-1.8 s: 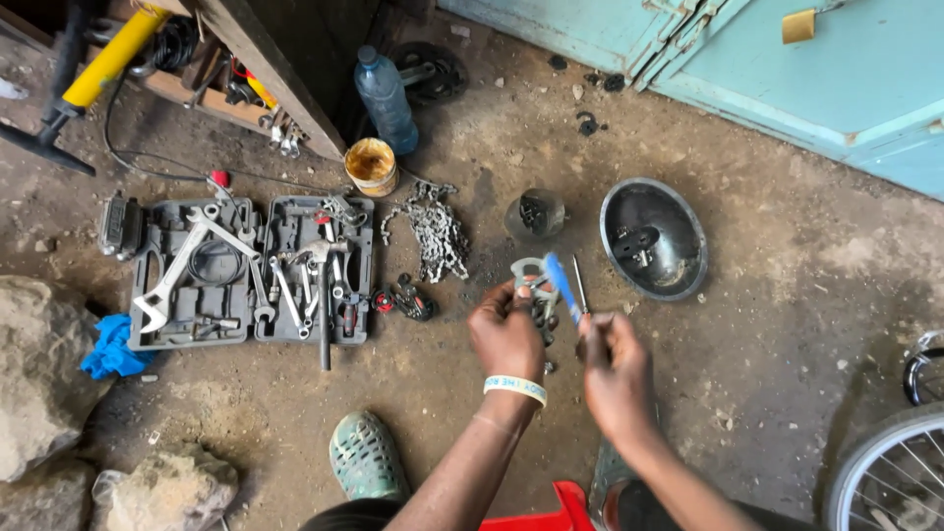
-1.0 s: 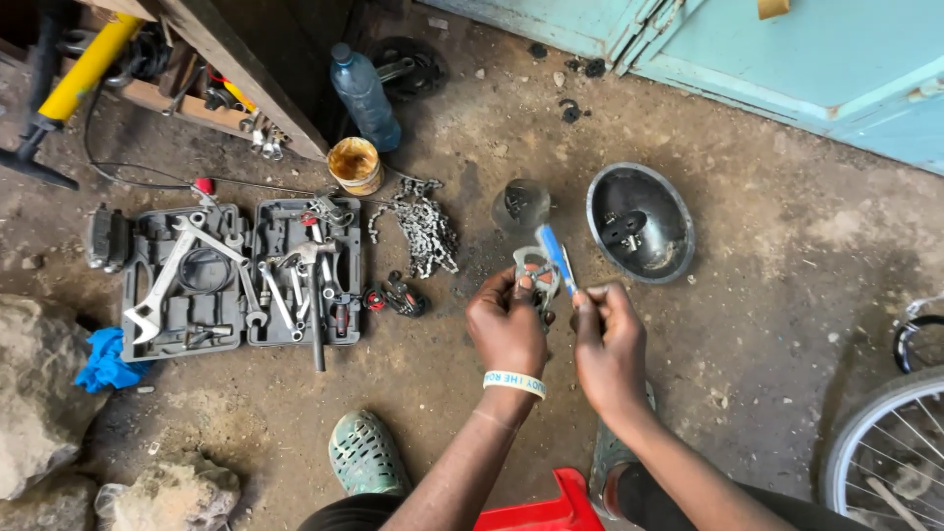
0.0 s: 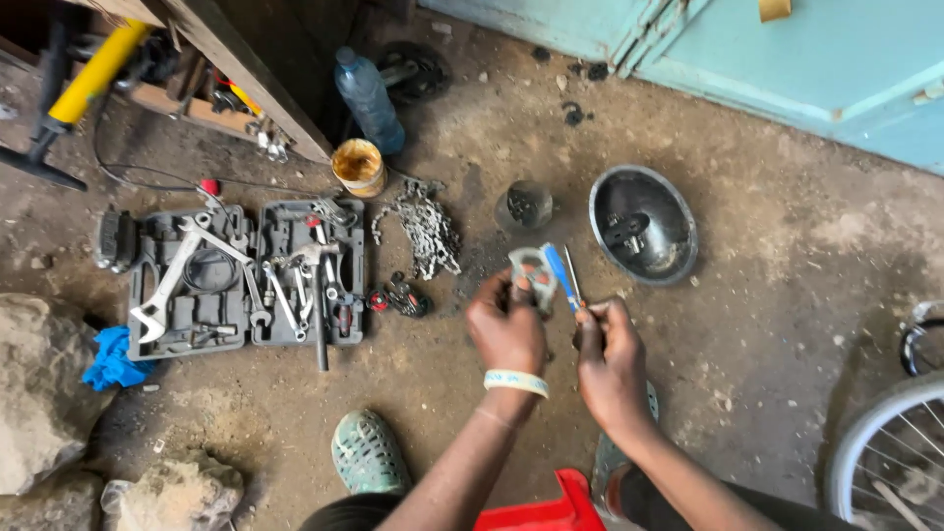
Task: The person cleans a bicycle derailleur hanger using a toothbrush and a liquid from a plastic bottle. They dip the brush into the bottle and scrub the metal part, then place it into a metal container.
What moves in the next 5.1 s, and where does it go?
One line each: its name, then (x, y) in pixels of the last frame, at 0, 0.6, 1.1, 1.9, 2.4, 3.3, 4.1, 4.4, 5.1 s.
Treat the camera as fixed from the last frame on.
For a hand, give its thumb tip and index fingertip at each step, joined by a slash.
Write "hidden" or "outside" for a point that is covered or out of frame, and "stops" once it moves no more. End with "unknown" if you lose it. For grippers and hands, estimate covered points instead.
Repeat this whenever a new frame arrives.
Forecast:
silver metal derailleur cage plate: (531, 270) (511, 251) (528, 253) (562, 248) (550, 250) (554, 250) (521, 233) (519, 244) (491, 296)
blue toothbrush: (569, 291) (580, 306) (551, 291) (581, 272) (588, 273) (570, 271) (607, 261) (647, 224) (574, 318)
left hand: (523, 286)/(528, 270) (501, 258)/(509, 251) (517, 267)/(515, 258) (548, 269)/(548, 255) (532, 267)/(539, 250) (534, 285)/(541, 253) (516, 250)/(523, 247) (525, 246)/(524, 248) (496, 300)/(493, 300)
right hand: (587, 319)/(585, 327) (598, 337)/(596, 345) (575, 315)/(566, 324) (599, 278)/(594, 276) (614, 289)/(610, 293) (588, 296)/(584, 296) (618, 290)/(611, 299) (618, 247)/(638, 259) (568, 323)/(572, 316)

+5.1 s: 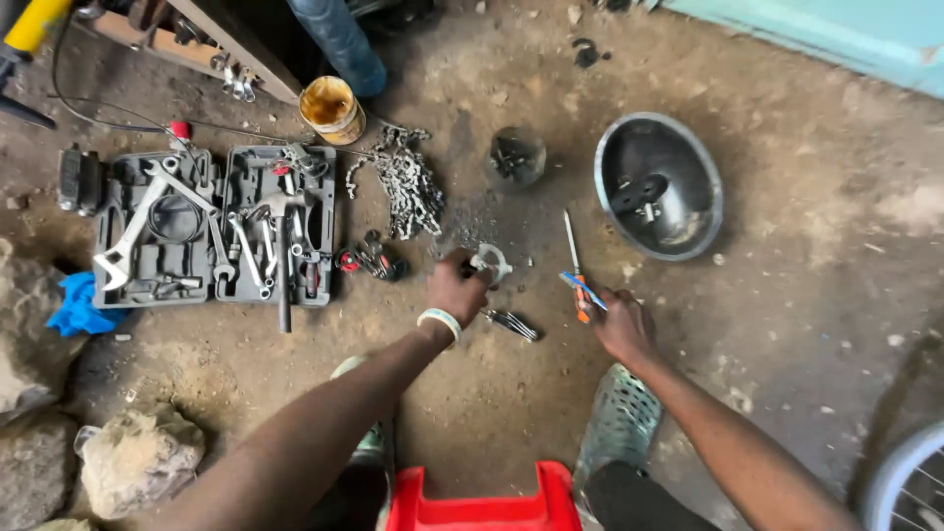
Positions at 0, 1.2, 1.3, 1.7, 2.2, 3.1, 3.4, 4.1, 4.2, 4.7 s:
silver metal derailleur cage plate: (488, 264) (502, 274) (506, 281) (508, 286) (509, 286) (510, 287) (508, 286) (511, 279) stops
blue toothbrush: (592, 296) (556, 344) (565, 345) (557, 354) (561, 355) (566, 352) (562, 342) (573, 354) (568, 354) (563, 344)
orange-handled screwdriver: (577, 270) (547, 335) (558, 337) (553, 345) (554, 347) (554, 346) (550, 341) (558, 350) (553, 350) (549, 343)
left hand: (494, 270)/(491, 269) (482, 302)/(489, 259) (516, 306)/(499, 269) (489, 307)/(499, 269) (515, 312)/(499, 266) (504, 309)/(501, 270) (513, 305)/(500, 281) (488, 306)/(499, 275) (494, 304)/(498, 275) (498, 304)/(507, 280)
right hand: (584, 302)/(590, 293) (556, 366)/(552, 337) (568, 368)/(565, 340) (567, 371)/(561, 349) (564, 371)/(557, 342) (564, 364)/(562, 375) (561, 354)/(547, 345) (567, 365)/(557, 371) (563, 367)/(551, 368) (558, 357)/(545, 352)

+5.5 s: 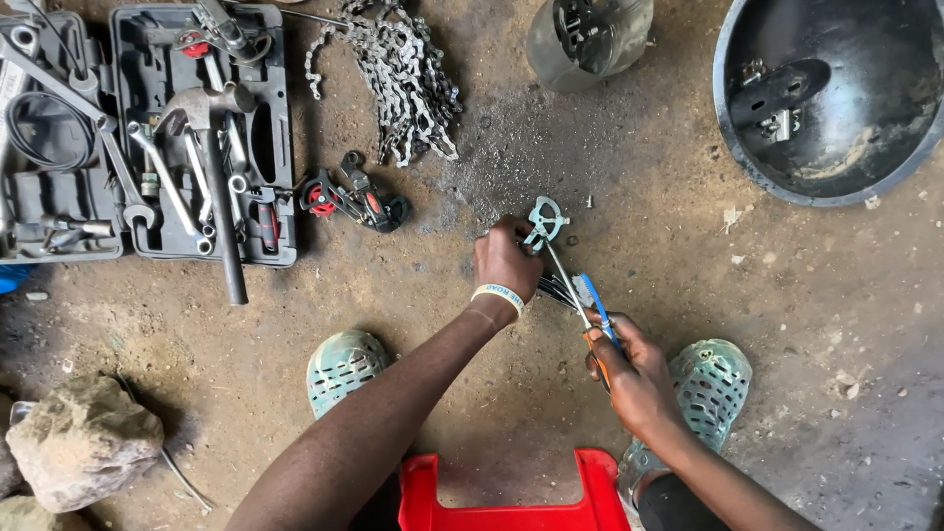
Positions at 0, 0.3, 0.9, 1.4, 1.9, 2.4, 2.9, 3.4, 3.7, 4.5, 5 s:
left hand: (524, 266)/(531, 232) (523, 264)/(531, 232) (534, 260)/(531, 229) (526, 263)/(532, 234) (527, 262)/(530, 232) (541, 260)/(531, 233) (525, 258)/(532, 233) (536, 255)/(531, 238) (538, 253)/(530, 234) (528, 248)/(538, 219) (518, 255)/(538, 209)

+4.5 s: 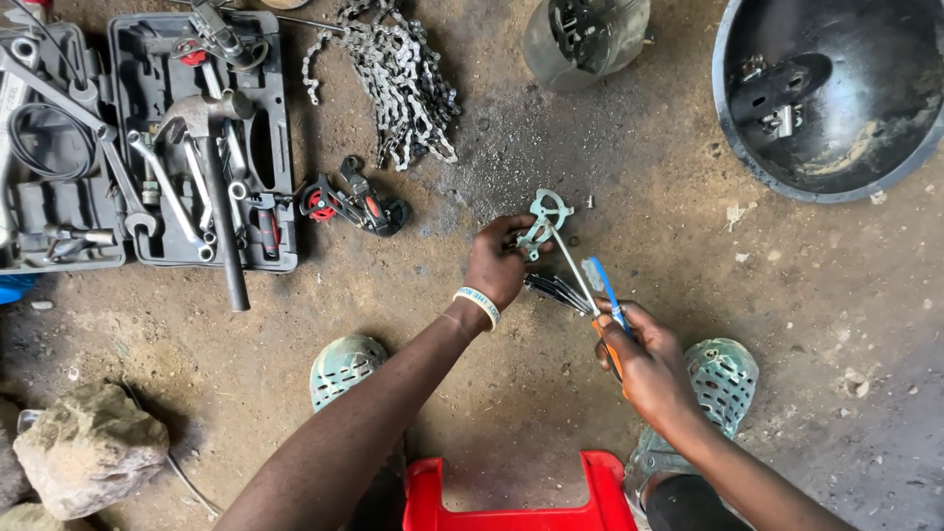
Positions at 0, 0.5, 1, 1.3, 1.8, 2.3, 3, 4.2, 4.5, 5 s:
silver metal derailleur cage plate: (544, 223) (550, 209) (549, 209) (544, 213) (545, 216) (539, 221) (544, 201) stops
orange-handled screwdriver: (593, 307) (590, 313) (595, 312) (600, 313) (607, 321) (599, 328) (602, 317) (593, 317) (594, 317) (597, 309)
left hand: (529, 249)/(538, 219) (519, 256)/(539, 210) (527, 255)/(533, 229) (533, 252)/(545, 245) (551, 261)/(554, 238) (540, 269)/(548, 246) (546, 250)/(554, 232) stops
right hand: (601, 320)/(586, 306) (600, 329)/(590, 311) (605, 322)/(593, 308) (608, 325)/(592, 309) (618, 336)/(600, 322) (608, 342)/(595, 337) (612, 333)/(595, 320) (602, 334)/(585, 320) (605, 334)/(585, 324) (605, 326)/(591, 326)

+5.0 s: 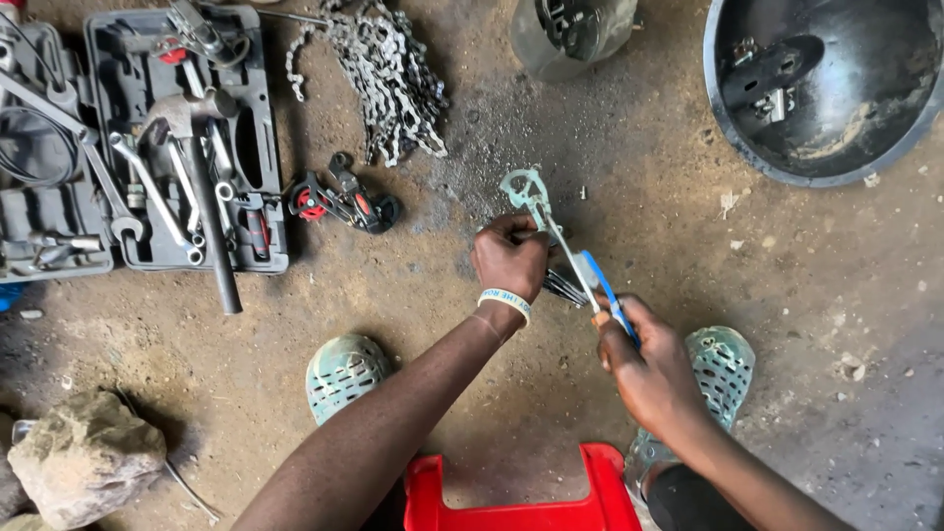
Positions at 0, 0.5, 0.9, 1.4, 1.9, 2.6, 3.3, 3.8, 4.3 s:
silver metal derailleur cage plate: (529, 198) (515, 178) (521, 181) (524, 190) (515, 185) stops
blue toothbrush: (611, 296) (602, 319) (614, 305) stops
orange-handled screwdriver: (593, 302) (586, 324) (596, 310) stops
left hand: (540, 244)/(548, 230) (531, 216)/(534, 211) (533, 224)/(538, 215) (536, 233)/(543, 227) (528, 226)/(533, 216) (530, 224)/(532, 216) (532, 225)/(535, 211) (530, 231)/(535, 221) (529, 225)/(532, 218)
right hand: (600, 319)/(587, 319) (595, 342)/(579, 343) (605, 329)/(591, 333) (606, 325)/(603, 341) (603, 331)/(598, 351) (606, 327)/(589, 311) (604, 329)/(587, 326) (607, 335)/(591, 332) (605, 328)/(588, 313)

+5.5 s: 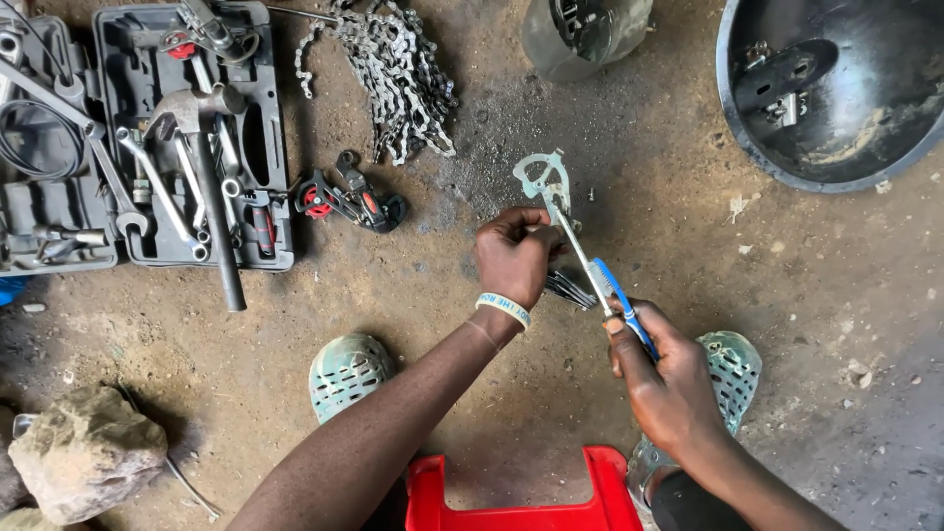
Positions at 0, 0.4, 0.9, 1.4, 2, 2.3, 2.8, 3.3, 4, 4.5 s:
silver metal derailleur cage plate: (547, 184) (547, 208) (546, 215) (551, 211) stops
blue toothbrush: (624, 304) (630, 286) (612, 286) (610, 286) (609, 281) (609, 283) (607, 287) (602, 291) (610, 286) (610, 291)
orange-handled screwdriver: (602, 296) (611, 284) (607, 276) (607, 275) (604, 271) (605, 273) stops
left hand: (554, 233)/(558, 221) (552, 240)/(555, 233) (550, 251)/(540, 237) (553, 242)/(544, 235) stops
right hand: (614, 323)/(600, 334) (625, 316)/(611, 299) (628, 305)/(612, 277) (621, 307)/(610, 283) (621, 305)/(609, 281) (627, 306)/(613, 279) (623, 316)/(618, 301) (619, 324)/(615, 305) (618, 306)/(605, 281) (623, 310)/(614, 291)

